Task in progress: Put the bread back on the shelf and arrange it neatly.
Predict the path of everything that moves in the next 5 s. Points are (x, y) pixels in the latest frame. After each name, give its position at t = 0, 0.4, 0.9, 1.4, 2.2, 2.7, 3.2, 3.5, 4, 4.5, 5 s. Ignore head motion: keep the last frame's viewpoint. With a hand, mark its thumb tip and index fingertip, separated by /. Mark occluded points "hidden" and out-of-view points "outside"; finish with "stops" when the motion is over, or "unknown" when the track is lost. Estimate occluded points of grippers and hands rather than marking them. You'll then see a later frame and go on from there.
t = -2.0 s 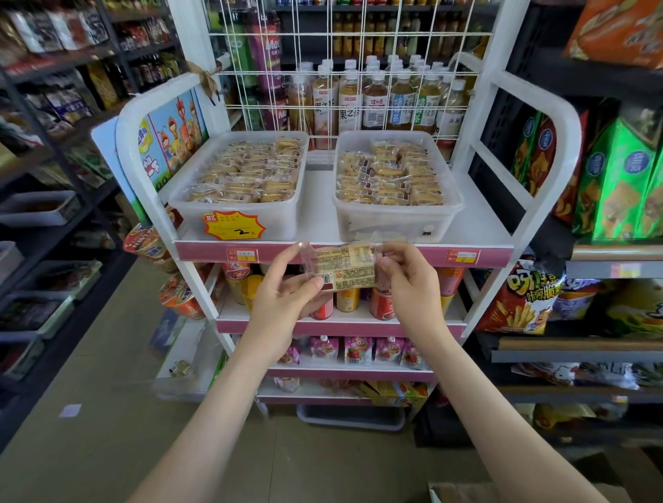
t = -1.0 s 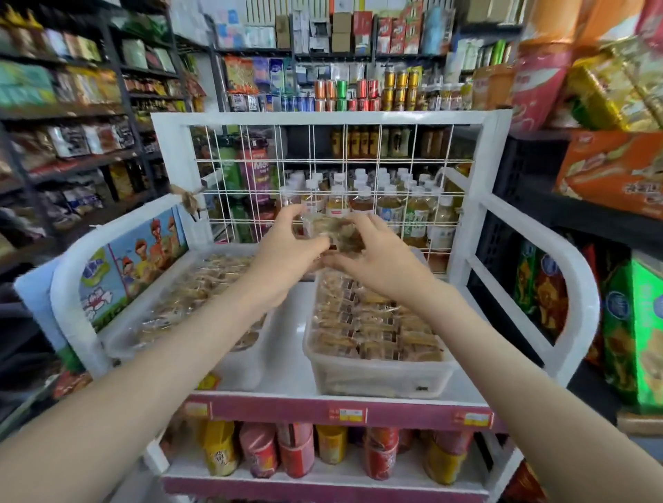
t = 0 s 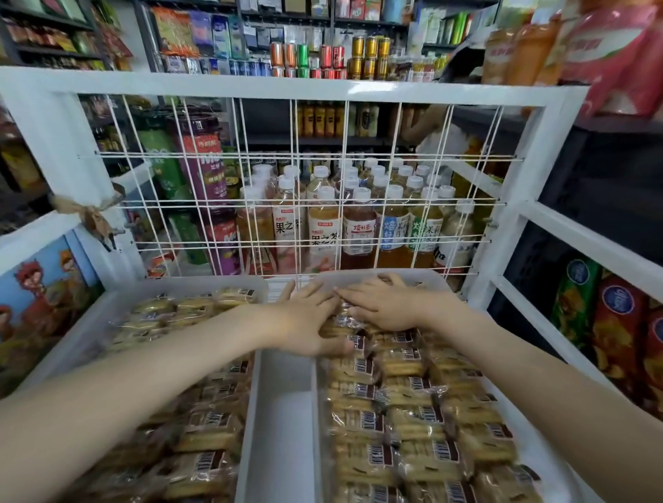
wrapped toasted bread packet: (340, 314) (357, 320) hidden hidden hidden hidden hidden hidden hidden hidden hidden
wrapped toasted bread packet: hidden hidden hidden (424, 469) (426, 476) (449, 486) (526, 497) outside outside outside outside
left hand: (352, 343)/(340, 290) (376, 364)/(355, 308) (404, 463)/(376, 386) outside/(396, 452) outside/(392, 455) outside/(391, 456) outside/(438, 482) outside outside outside outside
right hand: (347, 306)/(332, 286) (370, 335)/(354, 289) (425, 492)/(437, 460) (431, 480)/(420, 467) (448, 467)/(445, 467) (481, 482)/(486, 476) (612, 457)/(618, 467) outside outside outside outside

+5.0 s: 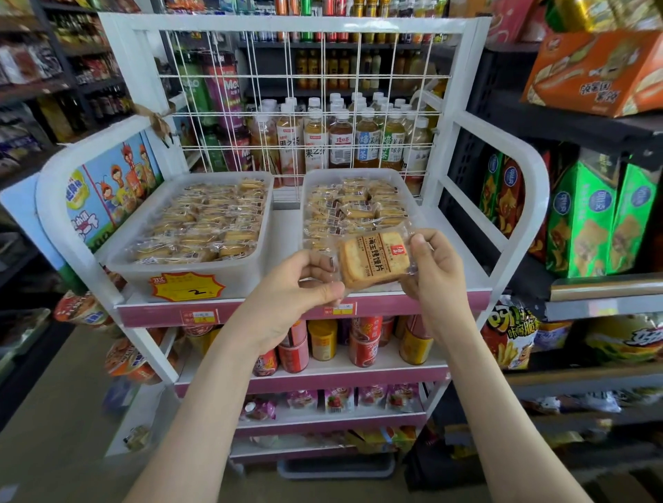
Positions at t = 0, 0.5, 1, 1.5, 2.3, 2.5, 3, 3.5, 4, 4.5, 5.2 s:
wrapped toasted bread packet: (373, 257) (389, 251) (358, 253) (355, 257) (368, 223) (363, 231) (360, 248) (367, 252) (367, 252) hidden hidden
wrapped toasted bread packet: hidden hidden hidden hidden hidden hidden hidden (358, 238) (362, 236) (365, 234) (408, 211)
left hand: (343, 290)/(336, 271) (355, 278)/(345, 227) (383, 270)/(358, 235) (338, 279)/(331, 226) (352, 246)/(340, 206) (342, 253)/(335, 217) (336, 253)/(332, 220) (359, 251)/(333, 220) (352, 256)/(335, 219) (362, 245)/(355, 224) (374, 232)/(363, 231)
right hand: (417, 235)/(404, 246) (438, 232)/(425, 243) (363, 278)/(372, 213) (356, 281)/(356, 231) (368, 226)/(371, 191) (362, 236)/(370, 215) (370, 245)/(372, 260) (364, 236)/(364, 231) (369, 215)/(373, 223) (364, 221)/(367, 226) (452, 182)/(443, 194)

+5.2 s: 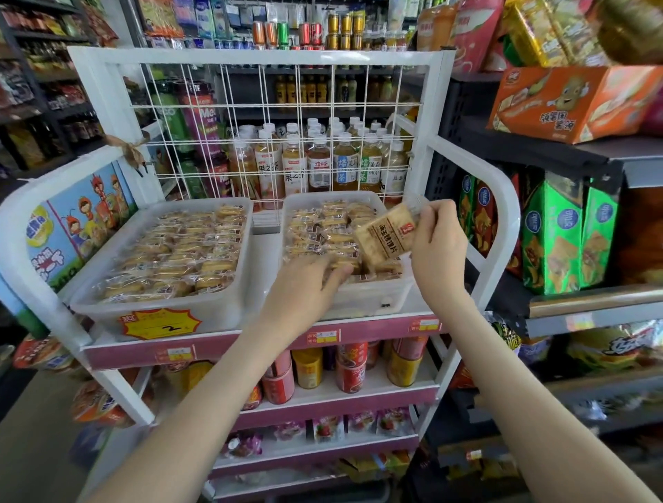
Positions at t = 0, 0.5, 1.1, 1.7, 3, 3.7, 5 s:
wrapped toasted bread packet: (386, 236) (406, 300) (366, 269) (361, 235) (338, 249) (375, 212) (338, 257)
left hand: (353, 259)/(343, 256) (371, 292)/(367, 293) (325, 266)/(320, 271) (371, 258)/(346, 212) (313, 263)/(303, 225) (358, 246)/(364, 200) (341, 259)/(313, 230)
right hand: (427, 207)/(419, 219) (441, 271)/(431, 279) (406, 235)/(397, 257) (386, 198)/(374, 212) (380, 246)/(373, 240) (355, 212)/(358, 195) (336, 239)/(333, 242)

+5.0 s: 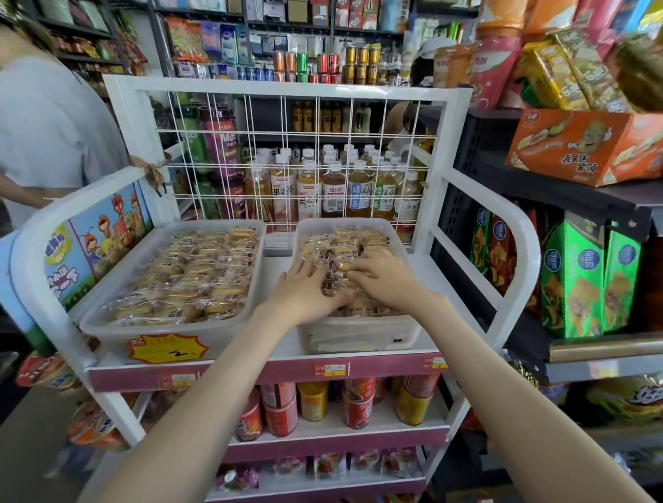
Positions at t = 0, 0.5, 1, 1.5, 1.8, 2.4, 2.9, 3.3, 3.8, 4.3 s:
wrapped toasted bread packet: hidden (355, 278) (403, 267) (401, 362) (374, 384) (361, 376) (363, 354) (368, 340) (394, 347) (401, 326)
left hand: (355, 290)/(326, 258) (355, 300)/(326, 261) (349, 280)/(337, 263) (382, 355)/(370, 348) (337, 372)/(337, 379) (321, 358)/(319, 369) (315, 334)/(314, 348) (314, 330)/(322, 345) (349, 332)/(352, 345) (351, 309)/(352, 319)
right hand: (350, 269)/(346, 272) (357, 263)/(354, 264) (444, 243)/(436, 234) (449, 335)/(443, 342) (419, 351)/(412, 357) (405, 333)/(396, 348) (394, 369)/(394, 322) (411, 337)/(414, 302) (423, 316)/(421, 329) (442, 294)/(434, 310)

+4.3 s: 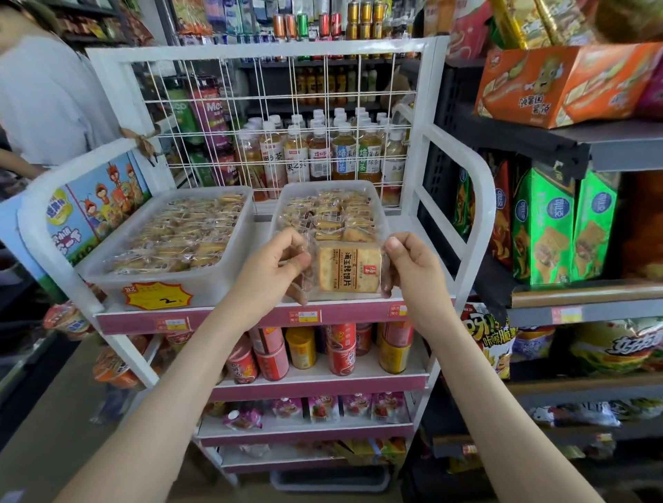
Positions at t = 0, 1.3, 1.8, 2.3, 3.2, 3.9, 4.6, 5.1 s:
wrapped toasted bread packet: (349, 269) (315, 238) (322, 238) stops
wrapped toasted bread packet: hidden hidden (321, 236) (324, 233) (331, 215) (323, 200) (316, 205) (330, 205)
left hand: (305, 255)/(304, 263) (312, 256)/(313, 227) (328, 241)/(309, 212) (325, 240)/(308, 215) (325, 239)/(312, 215) (299, 202)/(300, 204) (287, 203)/(283, 205) (299, 201)/(296, 205)
right hand: (390, 240)/(381, 254) (338, 247)/(312, 241) (326, 235)/(328, 228) (328, 225)/(331, 229) (337, 205)/(327, 194) (352, 192)/(343, 186) (353, 192)/(342, 192) (364, 178)/(357, 197)

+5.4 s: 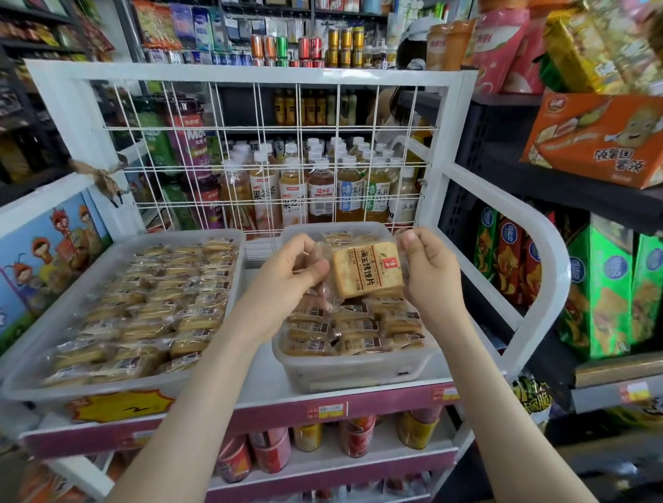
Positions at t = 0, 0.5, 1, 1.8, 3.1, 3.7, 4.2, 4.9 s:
wrapped toasted bread packet: (367, 269) (343, 248) (339, 244) (337, 238) (343, 282) (349, 295) (349, 295) hidden
wrapped toasted bread packet: hidden hidden hidden hidden (339, 266) (356, 249) (363, 257) (360, 301)
left hand: (327, 265)/(321, 269) (376, 241)/(352, 215) (315, 246)/(321, 220) (330, 221)/(321, 210) (351, 298)/(320, 262) (348, 297)/(319, 267) (317, 243)/(332, 230) (338, 253)/(342, 255)
right hand: (410, 232)/(398, 256) (346, 238)/(330, 236) (378, 247)/(364, 239) (326, 260)/(336, 208) (343, 268)/(334, 258) (379, 218)/(372, 224) (390, 221)/(381, 220) (381, 256)/(367, 255)

